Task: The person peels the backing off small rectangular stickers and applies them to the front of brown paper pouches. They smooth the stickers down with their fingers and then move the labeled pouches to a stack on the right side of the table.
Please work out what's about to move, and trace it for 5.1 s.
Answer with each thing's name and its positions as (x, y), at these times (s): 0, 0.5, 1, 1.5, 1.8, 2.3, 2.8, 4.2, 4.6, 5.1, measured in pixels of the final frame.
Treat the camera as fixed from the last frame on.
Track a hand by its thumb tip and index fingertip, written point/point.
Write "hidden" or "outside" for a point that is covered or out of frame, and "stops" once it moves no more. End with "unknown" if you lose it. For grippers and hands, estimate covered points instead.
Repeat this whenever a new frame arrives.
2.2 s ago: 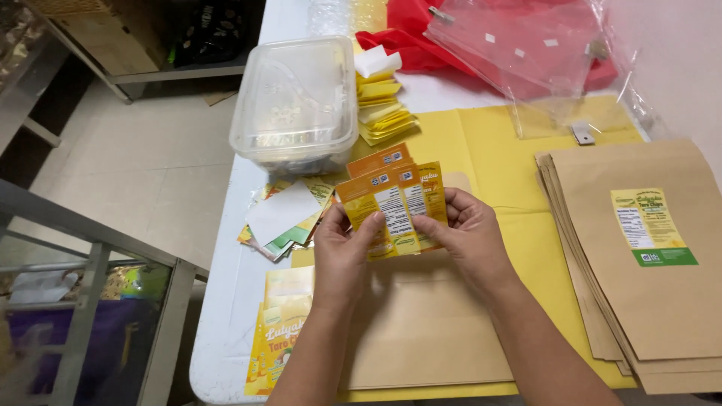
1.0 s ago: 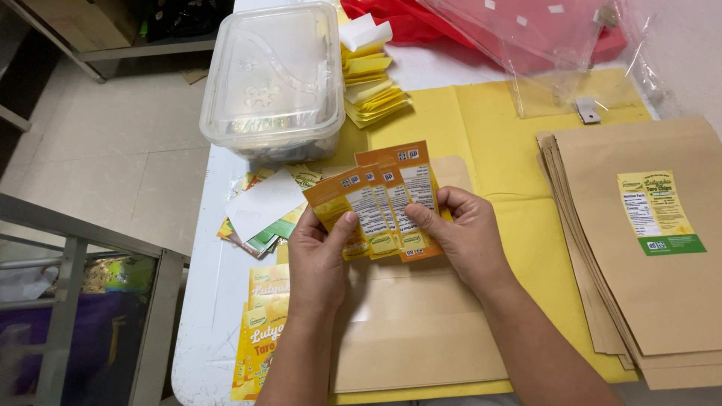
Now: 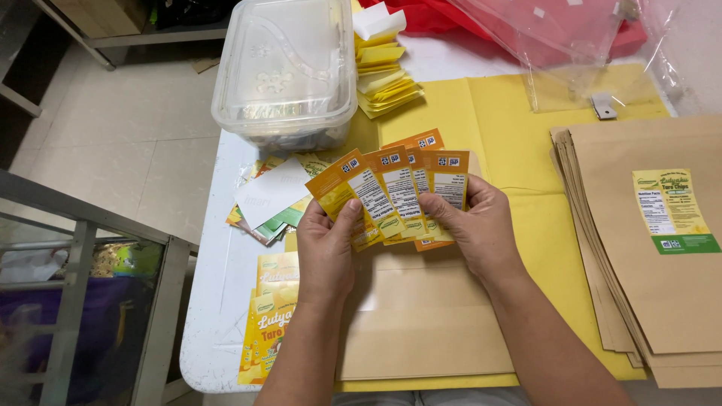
bunch of orange nutrition-label stickers: (389, 195) (390, 204) (307, 184) (263, 198) stops
yellow Taro Chips front sticker: (269, 335) (269, 335) (269, 335) (269, 335) (269, 335) (240, 366) (241, 361) (415, 245) (429, 219) (424, 225)
left hand: (358, 197)/(355, 187) (376, 202)/(369, 185) (289, 187)/(268, 150) (280, 242)/(271, 226) outside/(273, 332) (227, 380)/(227, 346) outside/(253, 377) (373, 220)/(373, 205) (393, 191)/(394, 190) (385, 207)/(390, 206)
right hand: (406, 194)/(422, 185) (414, 198)/(441, 152) (436, 183)/(433, 155) (429, 189)/(433, 156) (425, 192)/(426, 160) (314, 351)/(302, 326) (298, 387)/(287, 357) (406, 216)/(398, 208) (399, 188)/(400, 178) (389, 205)/(397, 196)

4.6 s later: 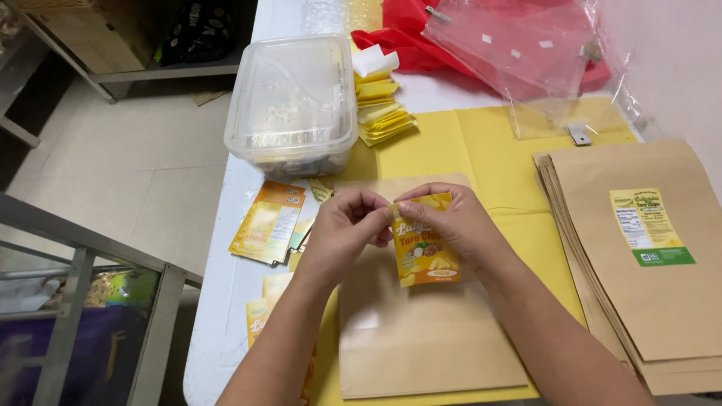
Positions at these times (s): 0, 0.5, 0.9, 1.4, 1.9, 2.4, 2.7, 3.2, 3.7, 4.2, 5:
yellow Taro Chips front sticker: (426, 240) (412, 231) (413, 231) (413, 229) (413, 228) (414, 225) (417, 226) stops
left hand: (392, 214)/(392, 213) (385, 229)/(389, 229) (386, 233)/(392, 233) (389, 235)/(392, 237) (391, 234)/(391, 235) (390, 235)/(391, 237) (391, 238)/(398, 240) (395, 244)/(398, 245) (394, 242)/(396, 241) (391, 238)/(394, 239) (390, 237)/(395, 238)
right hand: (397, 211)/(398, 202) (389, 227)/(395, 219) (392, 230)/(396, 221) (394, 233)/(395, 226) (400, 231)/(399, 227) (399, 231)/(398, 229) (402, 238)/(399, 233) (404, 247)/(402, 236) (403, 244)/(401, 235) (402, 239)/(399, 231) (401, 237)/(400, 229)

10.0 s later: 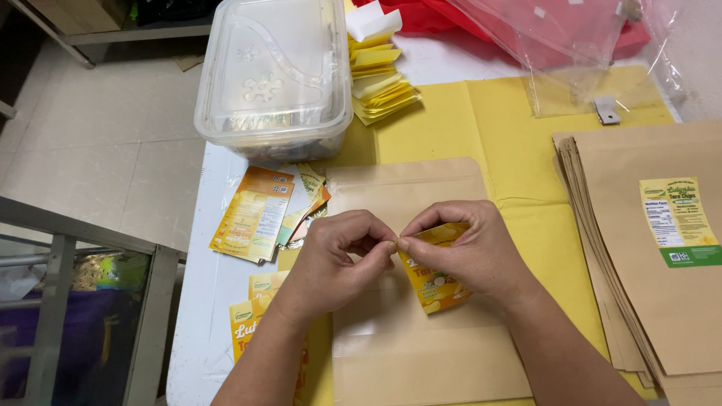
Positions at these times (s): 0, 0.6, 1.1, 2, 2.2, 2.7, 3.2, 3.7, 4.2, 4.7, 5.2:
yellow Taro Chips front sticker: (434, 266) (433, 263) (434, 265) (386, 208) (375, 207) (391, 212) (396, 196) (400, 193) (401, 219) (403, 226) (407, 233)
pale yellow sticker backing paper: hidden hidden hidden hidden (375, 205) (388, 209) (368, 189) (370, 182) hidden hidden hidden
left hand: (393, 246)/(399, 248) (391, 244)/(394, 249) (389, 242)/(396, 249) (368, 237)/(366, 242) (405, 256)/(398, 257) (399, 243)/(382, 233) (367, 206)/(355, 197) (390, 224)/(385, 196) (379, 229)/(380, 232) (387, 218)/(384, 217) (383, 238)/(386, 236)
right hand: (404, 249)/(403, 238) (405, 246)/(402, 236) (404, 250)/(402, 240) (404, 228)/(455, 175) (394, 248)/(404, 219) (396, 234)/(397, 224) (406, 221)/(401, 207) (412, 210)/(399, 187) (402, 225)/(396, 207) (395, 210)/(405, 229) (420, 244)/(438, 193)

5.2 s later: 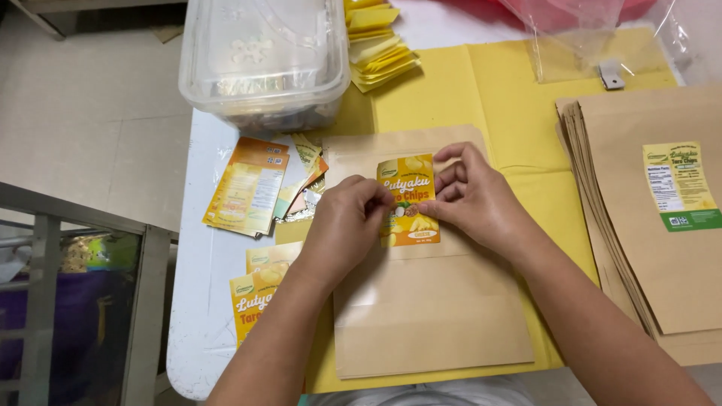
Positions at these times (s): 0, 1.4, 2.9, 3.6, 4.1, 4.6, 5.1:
left hand: (384, 206)/(387, 204) (397, 241)/(392, 216) (395, 245)/(389, 217) (393, 248)/(400, 211) (397, 248)/(402, 208) (397, 253)/(403, 201) (403, 240)/(399, 215)
right hand: (421, 212)/(439, 160) (425, 241)/(427, 208) (423, 251)/(428, 209) (424, 250)/(423, 209) (417, 238)/(408, 211) (417, 226)/(406, 200) (419, 213)/(408, 181)

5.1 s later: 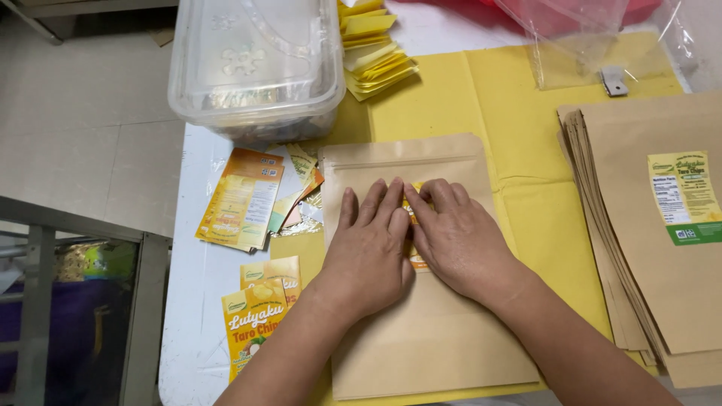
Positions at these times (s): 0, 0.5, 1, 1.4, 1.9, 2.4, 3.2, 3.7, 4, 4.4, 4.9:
yellow Taro Chips front sticker: (411, 226) (409, 227) (414, 223) (410, 229) (407, 247) (409, 198) (409, 214) (409, 229) (395, 233) stops
pale yellow sticker backing paper: hidden hidden hidden hidden hidden hidden (420, 224) (423, 320) (456, 211) outside outside
left hand: (401, 255)/(398, 228) (369, 254)/(381, 228) (402, 265)/(424, 267) (364, 179)/(386, 198) (382, 199)/(443, 217) (426, 261)/(430, 269) (404, 245)/(410, 232) (405, 358)/(407, 359) (390, 235)/(397, 243) outside (352, 57)/(374, 56)
right hand: (417, 226)/(406, 192) (429, 211)/(423, 201) (393, 187)/(379, 189) (389, 189)/(375, 186) (382, 170)/(372, 166) (368, 196)/(373, 202) (383, 173)/(379, 195) (388, 192)/(381, 189) (381, 251)/(376, 200) (382, 267)/(374, 204) (384, 257)/(372, 205)

